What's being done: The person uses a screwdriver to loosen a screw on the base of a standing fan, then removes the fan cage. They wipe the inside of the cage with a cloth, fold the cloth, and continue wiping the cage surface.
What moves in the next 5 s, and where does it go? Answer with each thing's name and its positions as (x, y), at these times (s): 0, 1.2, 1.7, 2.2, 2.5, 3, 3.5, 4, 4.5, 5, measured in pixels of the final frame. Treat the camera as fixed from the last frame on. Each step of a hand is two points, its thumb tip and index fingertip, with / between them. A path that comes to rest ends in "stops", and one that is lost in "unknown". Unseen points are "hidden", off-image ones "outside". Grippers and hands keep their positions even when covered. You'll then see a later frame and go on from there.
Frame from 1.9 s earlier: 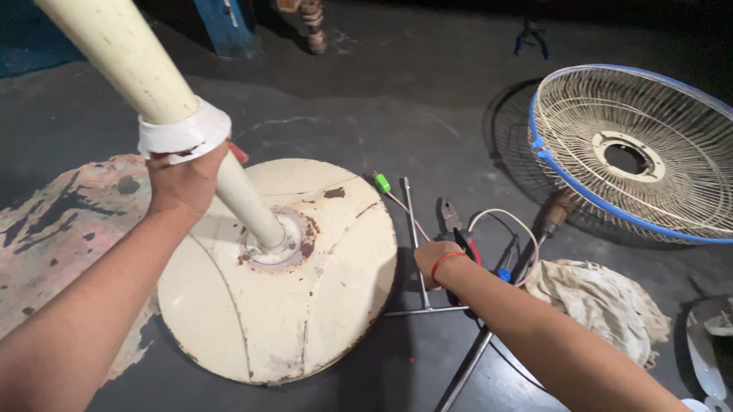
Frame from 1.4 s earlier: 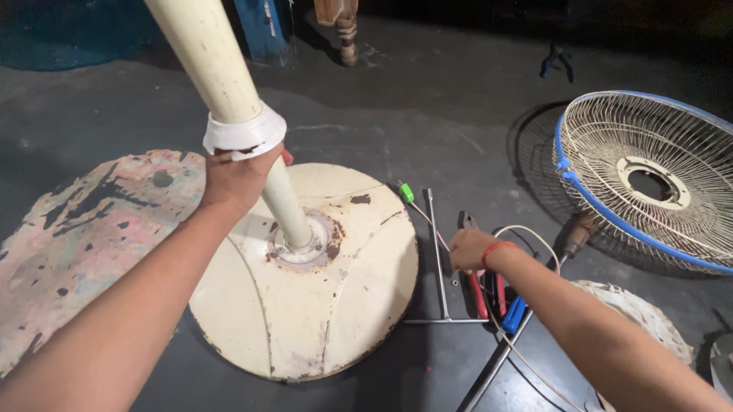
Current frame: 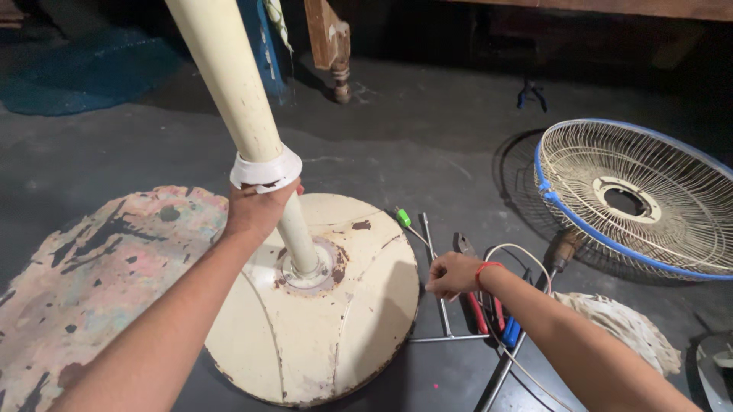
cream fan stand with round base: (305, 261) (294, 252) (202, 212) (107, 217) (112, 245) (114, 246) (260, 243) stops
left hand: (298, 178)/(294, 178) (293, 159)/(279, 141) (173, 107)/(120, 82) (36, 119)/outside (38, 155)/outside (45, 157)/(38, 163) (312, 194)/(290, 176) (435, 272)/(426, 272) (457, 296)/(464, 277) (464, 303)/(472, 286)
right hand: (429, 287)/(434, 288) (465, 282)/(451, 278) (444, 255)/(436, 250) (399, 246)/(389, 244) (410, 253)/(400, 250) (447, 258)/(446, 256) (475, 270)/(466, 264) (484, 290)/(478, 285) (538, 307)/(535, 310) (626, 306)/(618, 299)

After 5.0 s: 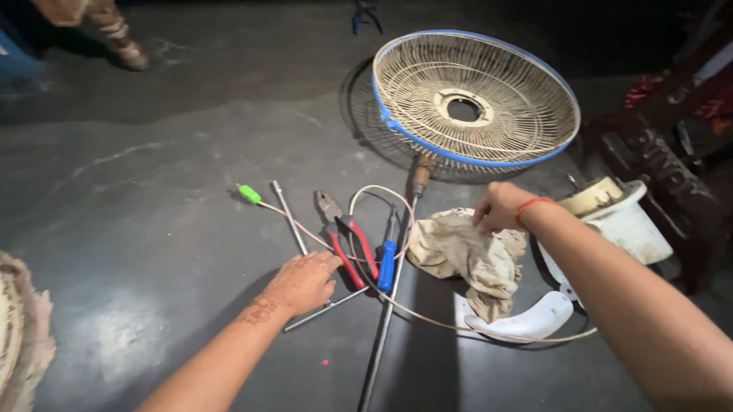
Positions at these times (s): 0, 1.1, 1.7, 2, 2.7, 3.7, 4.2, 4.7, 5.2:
cream wire fan cage: (465, 106) (465, 106) (461, 103) (460, 102) (460, 111) (466, 111) (469, 92) (407, 74) (223, 242)
left hand: (330, 284)/(338, 260) (333, 264)/(336, 250) (332, 262)/(336, 247) (331, 264)/(336, 249) (293, 267)/(300, 241) (281, 278)/(290, 251) (277, 266)/(286, 245) (237, 251)/(252, 191) (149, 377)/(171, 322)
right hand: (484, 231)/(477, 225) (515, 178)/(511, 177) (456, 164)/(454, 152) (461, 156)/(458, 147) (463, 162)/(471, 145) (484, 168)/(473, 161) (475, 138)/(487, 125) (448, 155)/(446, 149) (349, 270)/(353, 260)

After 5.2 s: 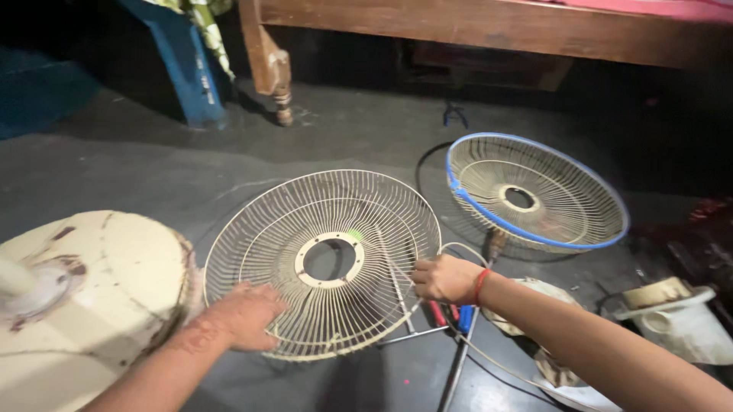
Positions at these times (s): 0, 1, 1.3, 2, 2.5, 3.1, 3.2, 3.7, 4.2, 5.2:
cream wire fan cage: (329, 259) (319, 266) (315, 268) (315, 272) (312, 275) (312, 275) (312, 275) (320, 268) stops
dirty beige cloth: (538, 303) (538, 303) (538, 303) (560, 285) (368, 193) (275, 248) (286, 262) (281, 296) (247, 326) (292, 317)
left hand: (271, 345)/(287, 310) (271, 324)/(279, 307) (298, 317)/(312, 290) (372, 292)/(379, 271) (367, 222)/(366, 202) (246, 257)/(241, 237) (226, 290)/(224, 263) (215, 319)/(194, 274) (214, 331)/(192, 282) (216, 320)/(191, 276)
right hand: (426, 298)/(431, 290) (423, 262)/(428, 249) (494, 258)/(495, 251) (551, 243)/(558, 248) (393, 159)/(384, 168) (291, 239)/(277, 219) (301, 261)/(286, 241) (287, 326)/(278, 290) (279, 344)/(249, 334) (301, 344)/(290, 326)

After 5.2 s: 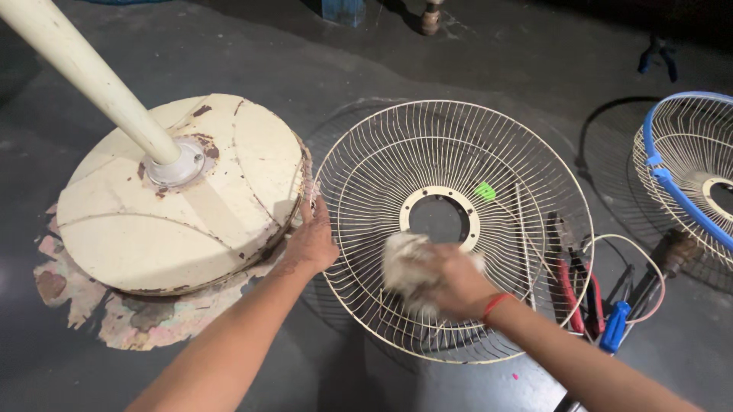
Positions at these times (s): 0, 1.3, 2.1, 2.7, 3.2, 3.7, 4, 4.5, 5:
dirty beige cloth: (410, 269) (456, 276) (449, 277) (440, 320) (422, 276) (461, 263) (415, 301) (436, 270) (486, 228)
left hand: (330, 243)/(314, 191) (326, 254)/(314, 192) (352, 232)/(343, 178) (408, 355)/(414, 347) (430, 360)/(433, 344) (391, 341)/(407, 343) (367, 341)/(383, 337) (366, 342)/(379, 345) (390, 366)/(404, 360)
right hand: (414, 300)/(404, 276) (480, 294)/(460, 292) (464, 321)/(438, 278) (472, 343)/(442, 331) (447, 306)/(421, 280) (480, 291)/(465, 276) (439, 330)/(400, 300) (443, 284)/(428, 273) (472, 247)/(455, 232)

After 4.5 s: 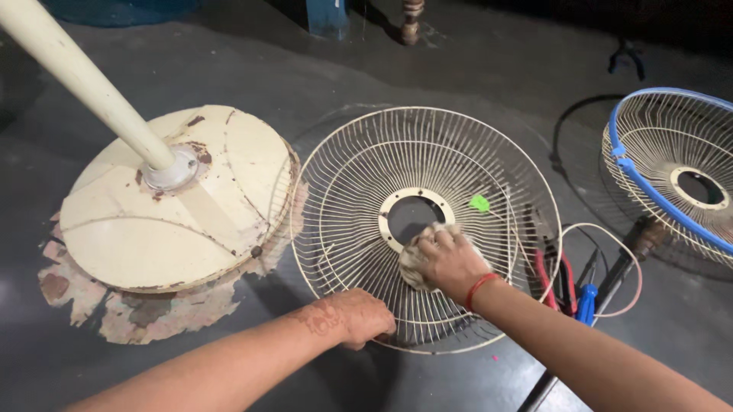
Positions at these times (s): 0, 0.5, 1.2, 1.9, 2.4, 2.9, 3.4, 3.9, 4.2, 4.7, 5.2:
cream wire fan cage: (417, 221) (415, 226) (426, 230) (437, 237) (434, 235) (436, 243) (433, 239) (437, 226) (432, 211) stops
dirty beige cloth: (421, 261) (466, 218) (354, 266) (356, 255) (378, 238) (364, 244) (389, 227) (370, 237) (382, 241) (357, 217) (367, 218)
left hand: (357, 333)/(370, 335) (381, 354)/(394, 348) (297, 233)/(292, 196) (315, 233)/(313, 222) (315, 233)/(316, 224) (312, 231)/(316, 218) (311, 237)/(312, 225) (318, 212)/(312, 205) (322, 243)/(313, 224) (327, 244)/(314, 217) (329, 241)/(320, 216)
right hand: (430, 275)/(415, 265) (455, 238)/(439, 224) (367, 296)/(347, 289) (327, 280)/(322, 246) (394, 253)/(380, 244) (327, 263)/(323, 225) (406, 245)/(396, 235) (327, 256)/(319, 220) (367, 272)/(338, 254) (381, 228)/(368, 205) (371, 209)/(360, 182)

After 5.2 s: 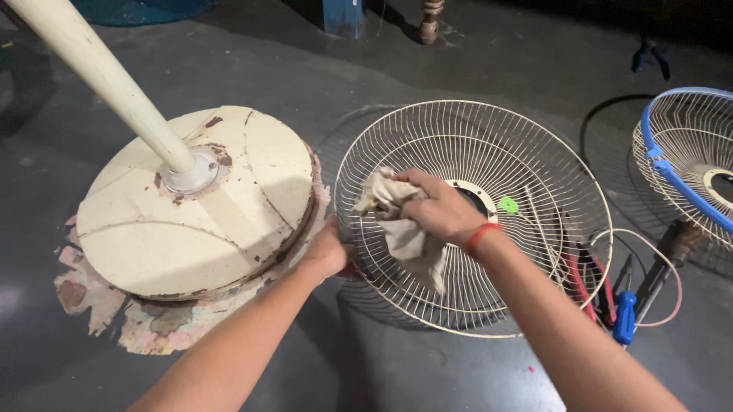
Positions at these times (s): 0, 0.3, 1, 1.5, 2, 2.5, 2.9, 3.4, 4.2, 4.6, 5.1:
cream wire fan cage: (462, 214) (462, 217) (463, 223) (462, 221) (463, 234) (466, 231) (468, 236) (473, 240) (464, 232) (466, 232) (460, 225)
dirty beige cloth: (401, 223) (386, 261) (447, 199) (408, 222) (362, 256) (397, 236) (405, 218) (398, 247) (390, 273) (388, 254) (448, 211)
left hand: (355, 245)/(345, 220) (346, 249)/(334, 215) (344, 244)/(333, 212) (347, 257)/(338, 232) (350, 226)/(337, 230) (338, 233)/(335, 220) (350, 262)/(341, 247) (347, 232)/(341, 219) (348, 234)/(337, 240) (341, 247)/(330, 222) (348, 260)/(336, 239)
right hand: (406, 214)/(393, 186) (400, 308)/(368, 271) (454, 227)/(439, 197) (431, 242)/(419, 232) (356, 249)/(355, 217) (417, 257)/(398, 236) (408, 227)/(398, 193) (380, 265)/(360, 243) (379, 268)/(369, 232) (397, 273)/(373, 255) (446, 222)/(442, 208)

